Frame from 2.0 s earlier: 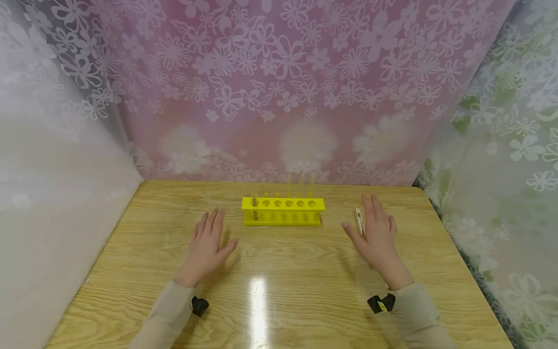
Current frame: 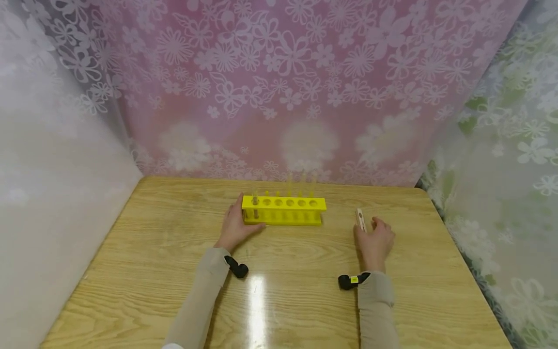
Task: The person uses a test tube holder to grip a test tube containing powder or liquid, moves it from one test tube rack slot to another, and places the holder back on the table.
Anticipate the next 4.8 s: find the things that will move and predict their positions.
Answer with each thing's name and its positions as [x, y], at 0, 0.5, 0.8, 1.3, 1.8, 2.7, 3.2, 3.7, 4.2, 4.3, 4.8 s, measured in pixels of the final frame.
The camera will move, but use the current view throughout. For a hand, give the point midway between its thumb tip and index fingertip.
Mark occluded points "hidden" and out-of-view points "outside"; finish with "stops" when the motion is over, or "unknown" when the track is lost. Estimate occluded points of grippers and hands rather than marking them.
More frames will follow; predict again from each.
wooden test tube holder clamp: [362, 221] [362, 221] [362, 222] [363, 222] [363, 224] [365, 219] [361, 216] [361, 210] [358, 202] [356, 200] [346, 192]
right hand: [370, 222] [369, 224] [368, 225] [369, 228] [372, 231] [372, 225] [367, 222] [367, 217] [364, 207] [362, 206] [352, 199]

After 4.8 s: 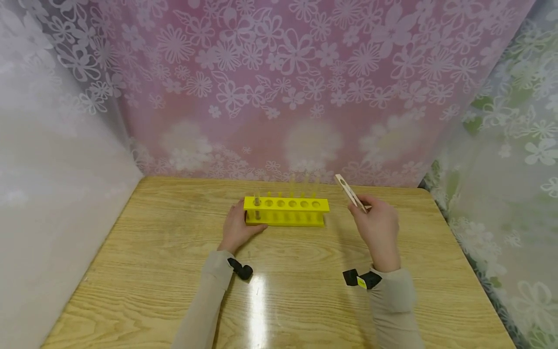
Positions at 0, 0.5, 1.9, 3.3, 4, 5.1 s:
wooden test tube holder clamp: [350, 193] [338, 185] [283, 180] [264, 190] [263, 192] [263, 198]
right hand: [356, 200] [344, 192] [290, 187] [275, 195] [276, 194] [277, 200]

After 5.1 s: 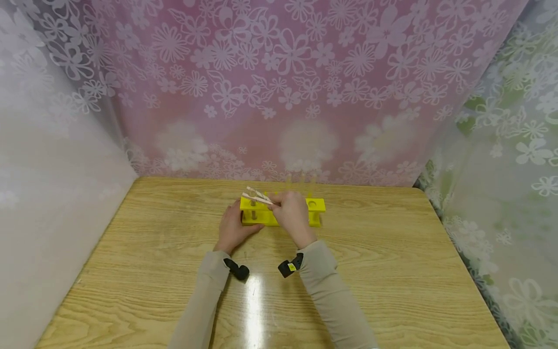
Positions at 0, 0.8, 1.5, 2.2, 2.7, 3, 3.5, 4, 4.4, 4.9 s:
wooden test tube holder clamp: [260, 198] [261, 202] [260, 200] [262, 199] [264, 197] [264, 196] [265, 194] [269, 191] [274, 188] [280, 188]
small glass test tube: [253, 207] [253, 207] [253, 205] [254, 203] [255, 200] [254, 199] [254, 196] [257, 193] [260, 190] [265, 190]
right hand: [273, 200] [272, 205] [272, 205] [273, 203] [274, 202] [274, 201] [275, 198] [279, 196] [284, 193] [288, 193]

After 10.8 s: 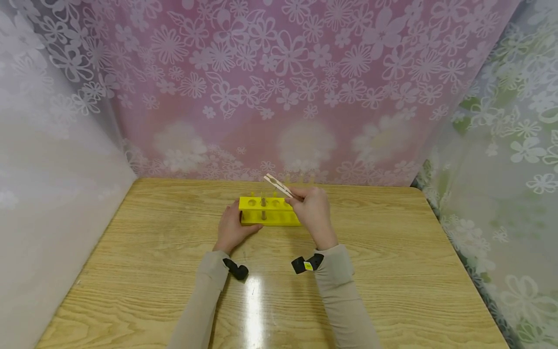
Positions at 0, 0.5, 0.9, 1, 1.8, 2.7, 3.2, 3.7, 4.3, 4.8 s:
wooden test tube holder clamp: [281, 187] [286, 188] [291, 188] [292, 188] [305, 190] [319, 191] [335, 194] [345, 203] [350, 214] [353, 215]
right hand: [292, 192] [295, 194] [298, 194] [299, 194] [312, 197] [328, 198] [343, 201] [351, 208] [353, 222] [356, 225]

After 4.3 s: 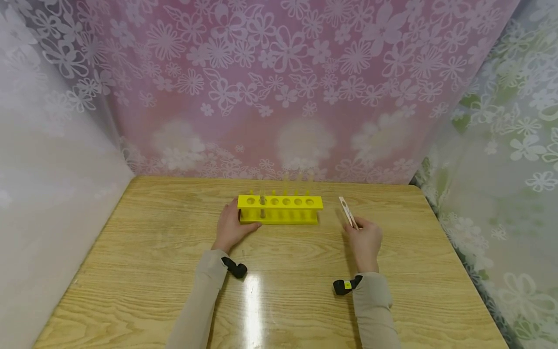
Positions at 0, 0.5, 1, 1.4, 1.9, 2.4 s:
right hand: [353, 220] [355, 223] [363, 222] stops

